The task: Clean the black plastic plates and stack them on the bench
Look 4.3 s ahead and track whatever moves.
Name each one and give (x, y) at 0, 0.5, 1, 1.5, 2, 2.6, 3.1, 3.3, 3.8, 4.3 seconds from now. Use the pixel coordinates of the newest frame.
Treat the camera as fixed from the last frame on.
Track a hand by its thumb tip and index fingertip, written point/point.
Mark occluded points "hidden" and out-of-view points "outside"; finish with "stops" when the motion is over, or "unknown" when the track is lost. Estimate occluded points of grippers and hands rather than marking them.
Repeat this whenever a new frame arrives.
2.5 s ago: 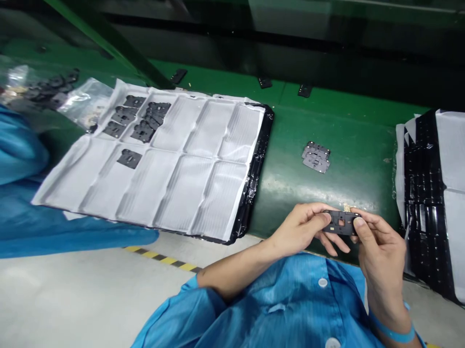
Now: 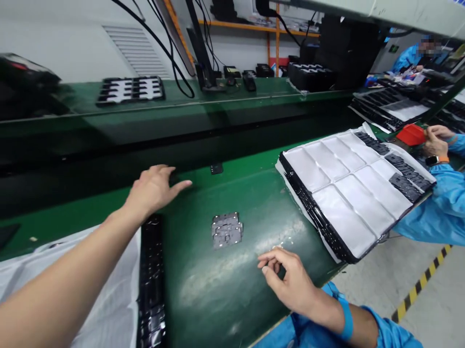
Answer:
black plastic plate: hidden (175, 178) (181, 203) (209, 316) outside (208, 347) (206, 336) (204, 330) (198, 322) (173, 346)
right hand: (267, 269)/(257, 265) (268, 264)/(264, 263) (270, 260)/(266, 259) (262, 256)/(261, 242) (273, 273)/(269, 269) (277, 266)/(269, 272) (275, 264)/(267, 270) (276, 267)/(265, 268) (284, 253)/(276, 262) (270, 265)/(280, 283)

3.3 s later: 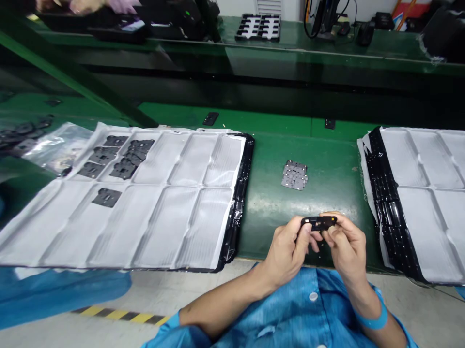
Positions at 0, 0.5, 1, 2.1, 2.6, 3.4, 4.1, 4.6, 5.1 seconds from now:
black plastic plate: (318, 223) (317, 217) (319, 219) (320, 221) (330, 217) (325, 218) (325, 221) stops
left hand: (312, 225)/(314, 235) (308, 215)/(310, 229) (309, 210)/(315, 222) (308, 212)/(317, 223) (311, 216)/(315, 220) (317, 209)/(323, 208) (318, 211)/(322, 212) (312, 210)/(317, 215) (313, 214)/(319, 218)
right hand: (329, 226)/(319, 221) (339, 221)/(328, 222) (328, 220)/(330, 239) (329, 224)/(328, 243) (340, 219)/(338, 238) (336, 222)/(334, 245) (334, 224)/(332, 243) (329, 228)/(328, 247) (333, 220)/(332, 224)

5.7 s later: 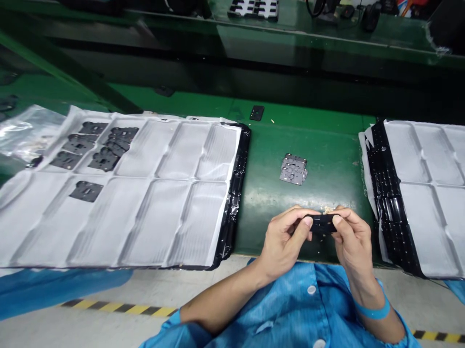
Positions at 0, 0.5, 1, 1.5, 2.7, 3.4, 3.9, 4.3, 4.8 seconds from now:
black plastic plate: (323, 223) (302, 217) (291, 183) stops
black plastic plate: (256, 113) (256, 113) (256, 113) hidden (314, 240) (325, 227) (324, 223) (325, 224) (322, 220)
left hand: (312, 219)/(321, 221) (292, 212)/(295, 209) (275, 146)/(276, 142) (279, 119)/(274, 106) (315, 232)/(309, 238) (320, 231)/(312, 243) (320, 229)/(309, 236) (320, 229)/(312, 236) (318, 224)/(311, 232)
right hand: (333, 216)/(326, 222) (315, 215)/(311, 212) (315, 217)/(314, 213) (314, 216)/(312, 214) (322, 221)/(321, 218) (331, 220)/(323, 221) (331, 218)/(323, 221) (331, 221)/(324, 224) (333, 225)/(324, 219)

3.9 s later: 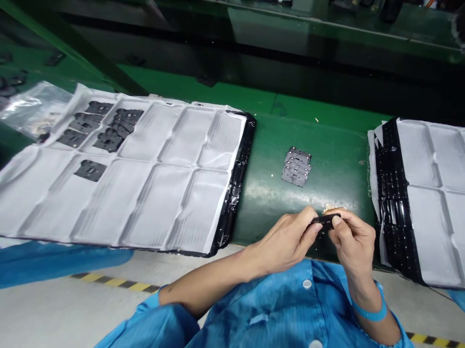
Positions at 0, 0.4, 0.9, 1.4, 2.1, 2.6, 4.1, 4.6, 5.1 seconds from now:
black plastic plate: (326, 221) (327, 222) (324, 218) (321, 216) (311, 222) (311, 224) (316, 219) (315, 218) (323, 213)
left hand: (320, 227)/(308, 233) (320, 226)/(311, 233) (318, 222)/(310, 229) (318, 219)/(311, 227) (314, 207)/(316, 222) (313, 212)/(315, 224) (312, 207)/(317, 219) (311, 213)/(315, 220) (317, 209)/(322, 217)

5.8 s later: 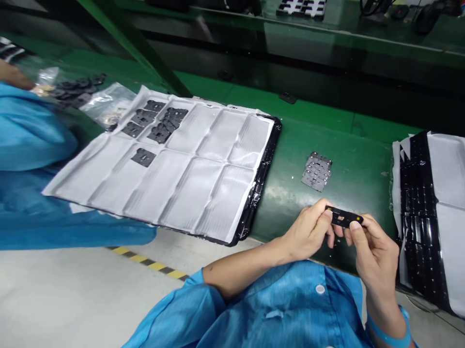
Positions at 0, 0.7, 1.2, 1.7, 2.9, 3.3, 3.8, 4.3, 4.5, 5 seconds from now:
black plastic plate: (344, 218) (344, 215) (342, 216) (341, 217) (340, 222) (342, 224) (339, 227) (335, 227) (331, 226) (325, 227)
left hand: (335, 209)/(334, 223) (330, 209)/(340, 207) (330, 211)/(342, 212) (333, 207)/(342, 214) (332, 211)/(339, 218) (336, 212)/(341, 221) (332, 216)/(338, 221) (331, 220)/(328, 225) (325, 218)/(323, 226) (321, 218)/(326, 223)
right hand: (352, 223)/(348, 240) (352, 220)/(346, 237) (352, 221)/(344, 233) (349, 221)/(343, 235) (349, 224)/(343, 224) (354, 224)/(345, 228) (349, 223)/(340, 218) (346, 221)/(337, 223) (341, 220)/(334, 223) (335, 225)/(327, 224)

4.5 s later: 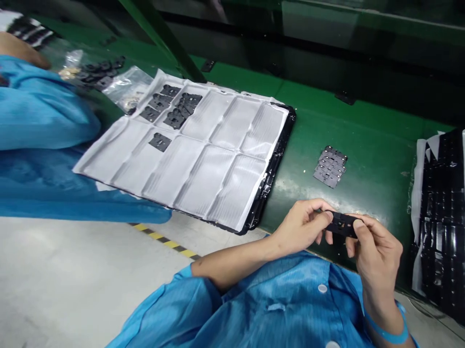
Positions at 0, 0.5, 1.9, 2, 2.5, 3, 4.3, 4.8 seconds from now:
black plastic plate: (343, 224) (337, 225) (324, 184) stops
black plastic plate: (275, 70) (275, 70) (275, 70) (275, 70) (299, 66) hidden (368, 234) (378, 243)
left hand: (338, 216)/(335, 224) (334, 216)/(338, 222) (315, 156)/(317, 153) (309, 125)/(310, 123) (307, 86)/(294, 77) (310, 94)/(296, 88) (337, 229)/(325, 234) (344, 233)/(332, 238)
right hand: (355, 220)/(346, 221) (348, 224)/(339, 222) (339, 225)/(330, 220) (339, 225)/(328, 224) (344, 222)/(333, 223) (326, 230)/(314, 231) (348, 235)/(343, 223) (355, 237)/(346, 234)

